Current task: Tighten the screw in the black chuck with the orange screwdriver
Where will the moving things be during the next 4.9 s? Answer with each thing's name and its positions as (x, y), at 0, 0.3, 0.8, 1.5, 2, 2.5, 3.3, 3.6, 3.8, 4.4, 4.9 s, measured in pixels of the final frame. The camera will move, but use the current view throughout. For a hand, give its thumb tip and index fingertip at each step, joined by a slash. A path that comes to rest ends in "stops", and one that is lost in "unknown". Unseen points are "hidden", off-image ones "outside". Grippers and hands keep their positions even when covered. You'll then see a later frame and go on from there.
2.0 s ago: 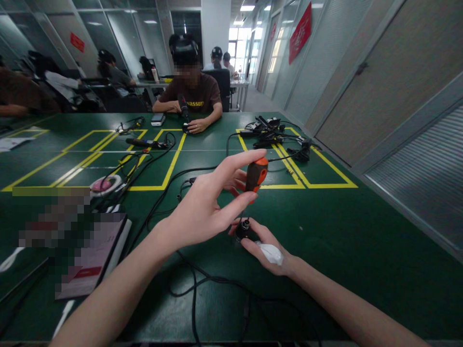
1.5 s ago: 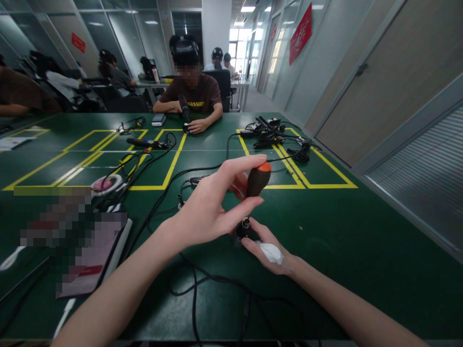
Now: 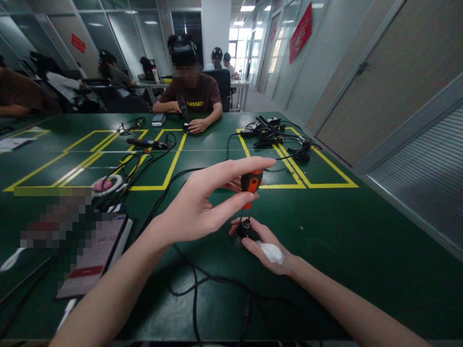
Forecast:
left hand: (250, 200)/(280, 167) (261, 203)/(274, 171) (235, 189)/(269, 155) (249, 190)/(264, 163) (256, 202)/(263, 167) (240, 199)/(261, 165) (251, 202)/(256, 165) (243, 198)/(257, 167) (245, 197)/(254, 162) (255, 205)/(247, 167) (242, 196)/(282, 154)

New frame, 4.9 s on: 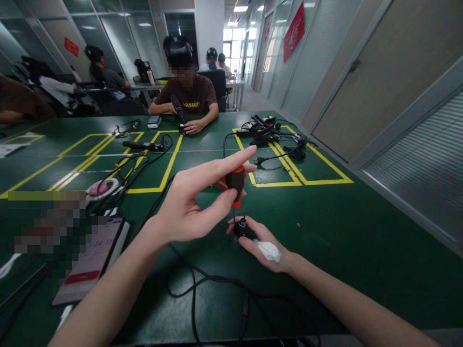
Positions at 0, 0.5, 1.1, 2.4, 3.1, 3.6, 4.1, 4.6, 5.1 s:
left hand: (235, 196)/(270, 152) (245, 200)/(267, 159) (240, 198)/(261, 160) (237, 199)/(258, 164) (241, 194)/(249, 163) (241, 199)/(256, 167) (238, 192)/(241, 169) (235, 190)/(260, 166) (243, 198)/(266, 167)

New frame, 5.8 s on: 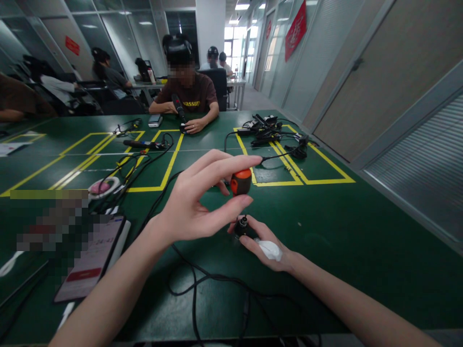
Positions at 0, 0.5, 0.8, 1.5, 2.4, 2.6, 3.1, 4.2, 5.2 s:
left hand: (248, 203)/(265, 167) (253, 203)/(262, 169) (241, 198)/(274, 156) (244, 195)/(274, 165) (240, 194)/(280, 154) (242, 194)/(278, 157) (244, 190)/(269, 157) (246, 197)/(264, 165) (240, 195)/(276, 152)
right hand: (237, 238)/(229, 228) (238, 238)/(229, 226) (238, 238)/(228, 227) (238, 238)/(229, 225) (237, 238)/(228, 224) (238, 239)/(228, 224) (240, 227)/(230, 222) (241, 224)/(230, 226) (239, 231)/(228, 221)

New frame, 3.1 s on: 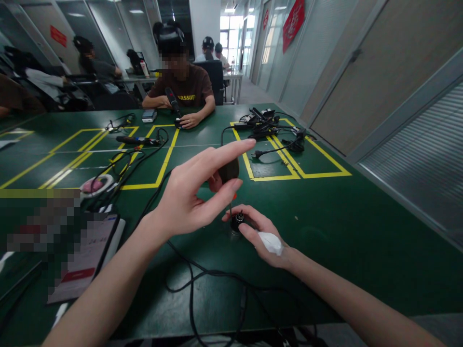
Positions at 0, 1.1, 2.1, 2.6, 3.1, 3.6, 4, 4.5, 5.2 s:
orange and black screwdriver: (229, 178) (229, 183) (238, 184) (239, 184) (235, 183) stops
left hand: (239, 185)/(264, 150) (241, 192)/(260, 157) (235, 190)/(272, 143) (237, 208)/(269, 153) (240, 194)/(260, 157) (240, 193)/(261, 161) (237, 187)/(266, 162) (234, 188)/(257, 158) (236, 189)/(259, 161)

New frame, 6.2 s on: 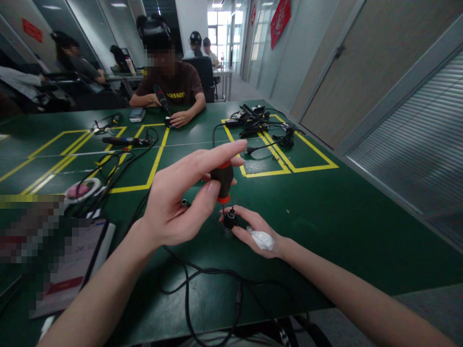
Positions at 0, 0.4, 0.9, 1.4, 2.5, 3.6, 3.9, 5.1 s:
orange and black screwdriver: (222, 181) (224, 180) (223, 171) (225, 168) (236, 180) (221, 186) (224, 189) (212, 191)
left hand: (221, 190)/(253, 146) (230, 195)/(245, 153) (229, 202)/(244, 132) (227, 204)/(238, 126) (228, 215)/(232, 216) (225, 217)/(225, 218) (227, 220)/(222, 220) (226, 220)/(219, 223)
right hand: (229, 229)/(218, 217) (229, 230)/(219, 217) (230, 229)/(220, 217) (230, 229)/(219, 217) (229, 236)/(218, 228) stops

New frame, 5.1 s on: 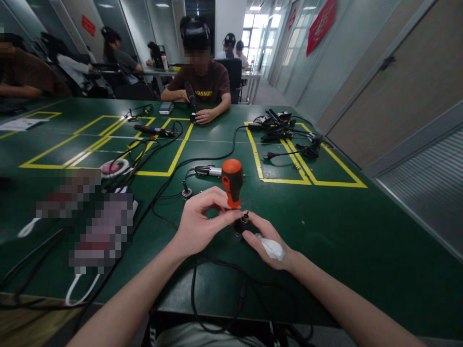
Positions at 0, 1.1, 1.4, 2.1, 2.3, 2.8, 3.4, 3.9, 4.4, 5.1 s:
orange and black screwdriver: (233, 185) (237, 181) (256, 186) (259, 173) (255, 171) (257, 172) (259, 173) (254, 172) (257, 172) (249, 174)
left hand: (244, 215)/(236, 216) (243, 210)/(240, 211) (255, 216)/(243, 210) (258, 199)/(256, 139) (260, 196)/(270, 129) (264, 168)/(277, 155) (263, 173)/(285, 162) (274, 173)/(276, 161) (263, 175)/(290, 152) (252, 183)/(282, 162)
right hand: (240, 232)/(227, 223) (240, 231)/(229, 222) (240, 230)/(229, 224) (240, 230)/(231, 225) (240, 231)/(230, 224) (241, 232)/(231, 221) (243, 230)/(234, 220) (244, 228)/(235, 215) stops

